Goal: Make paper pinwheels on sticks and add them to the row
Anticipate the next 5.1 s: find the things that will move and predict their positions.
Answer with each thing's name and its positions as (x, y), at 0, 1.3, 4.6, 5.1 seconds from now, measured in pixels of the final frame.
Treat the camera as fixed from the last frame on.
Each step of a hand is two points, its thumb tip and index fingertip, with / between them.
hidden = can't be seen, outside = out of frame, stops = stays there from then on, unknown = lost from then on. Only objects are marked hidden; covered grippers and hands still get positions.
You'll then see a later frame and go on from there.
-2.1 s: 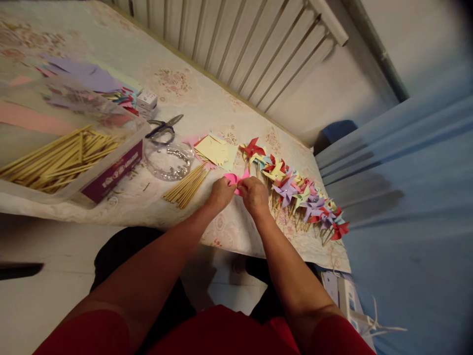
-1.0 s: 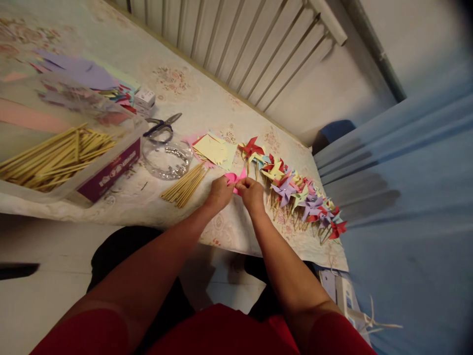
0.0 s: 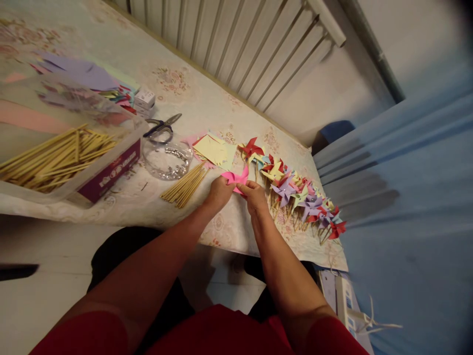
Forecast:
pink paper pinwheel: (237, 181) (238, 186) (264, 214) (263, 214)
right hand: (237, 184)/(239, 186) (240, 187)/(239, 186) (266, 217)/(262, 215) (265, 218)/(262, 216)

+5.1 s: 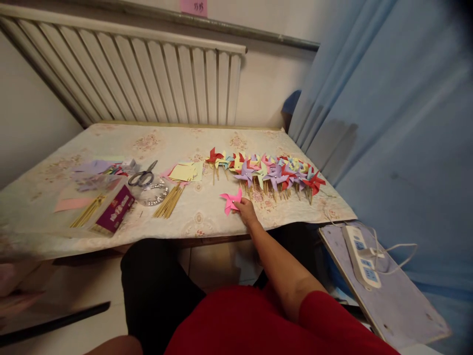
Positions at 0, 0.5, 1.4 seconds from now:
pink paper pinwheel: (232, 201) (232, 202) (227, 191)

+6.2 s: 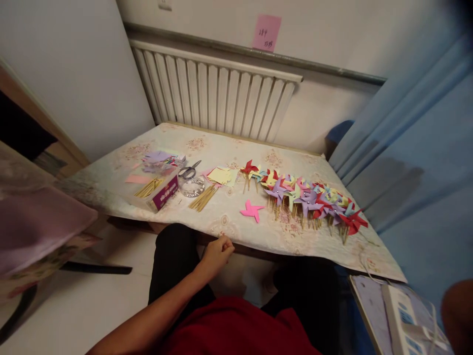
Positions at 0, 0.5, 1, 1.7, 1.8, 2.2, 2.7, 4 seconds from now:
pink paper pinwheel: (252, 211) (252, 211) (252, 211) (252, 211) (252, 211) (249, 211) (250, 211) (242, 206)
left hand: (232, 248)/(230, 252) (229, 249)/(228, 252) (226, 247)/(225, 250) (234, 212)/(234, 214) (236, 208)/(236, 210) (234, 204)/(234, 205) (235, 204)/(236, 205) (239, 204)/(239, 203)

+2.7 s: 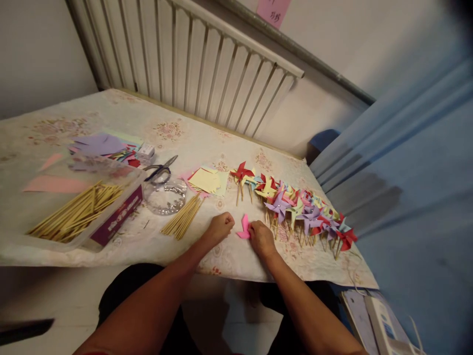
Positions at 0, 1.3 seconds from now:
left hand: (231, 224)/(232, 226) (243, 231)/(241, 229)

